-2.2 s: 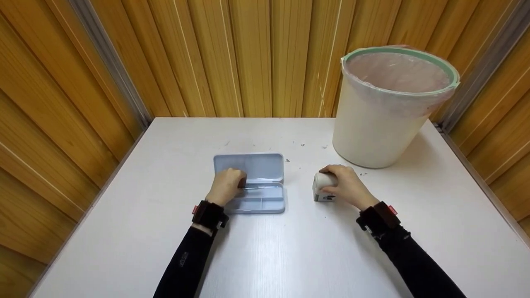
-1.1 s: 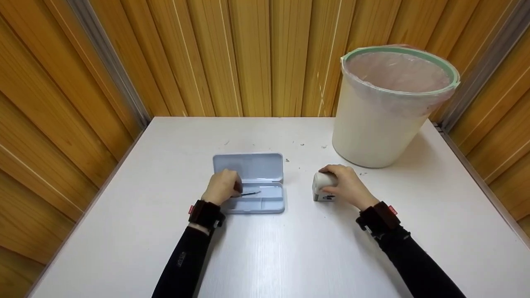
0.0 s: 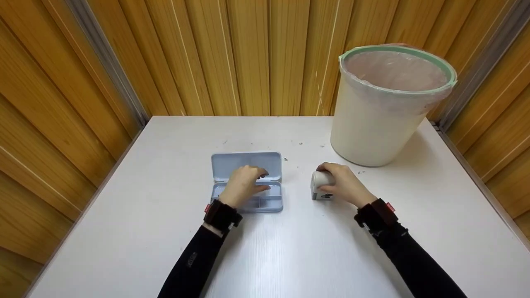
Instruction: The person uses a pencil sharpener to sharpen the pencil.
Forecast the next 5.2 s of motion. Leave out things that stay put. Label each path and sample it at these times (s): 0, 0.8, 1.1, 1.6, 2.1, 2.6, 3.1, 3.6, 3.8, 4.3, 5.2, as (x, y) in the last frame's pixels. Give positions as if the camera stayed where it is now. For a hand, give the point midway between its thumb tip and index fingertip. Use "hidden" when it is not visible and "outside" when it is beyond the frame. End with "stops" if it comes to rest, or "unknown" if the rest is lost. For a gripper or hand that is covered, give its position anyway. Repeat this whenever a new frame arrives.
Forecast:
white hand-crank pencil sharpener: (322, 185) (317, 180) (316, 181) (316, 180) (314, 181) (313, 183) (313, 178) (312, 177) (310, 175) stops
left hand: (273, 185) (316, 186) (320, 188) (317, 186) (316, 187) (309, 181) (314, 177) (315, 182) (313, 180) stops
right hand: (323, 183) (325, 174) (322, 173) (324, 169) (318, 181) (320, 187) (317, 181) (314, 179) (315, 180) (318, 181) (320, 183)

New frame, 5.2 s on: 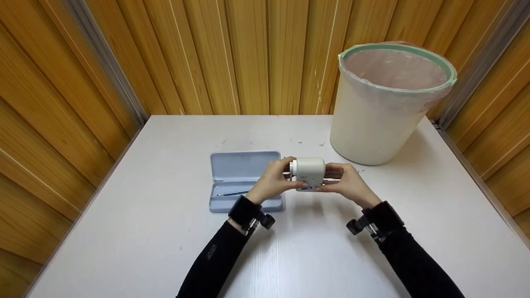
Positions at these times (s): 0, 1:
clear plastic shavings drawer: (317, 184) (330, 170)
left hand: (310, 178) (301, 174)
right hand: (320, 182) (341, 174)

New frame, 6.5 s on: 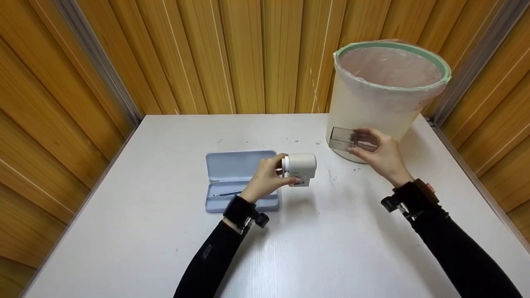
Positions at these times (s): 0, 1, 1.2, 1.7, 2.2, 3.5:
white hand-crank pencil sharpener: (300, 168) (300, 166) (301, 166) (302, 168) (304, 168) (309, 174)
clear plastic shavings drawer: (343, 139) (320, 174) (318, 173) (315, 178) (314, 181) (313, 186)
right hand: (355, 144) (331, 177) (331, 176) (323, 176) (318, 177) (315, 173)

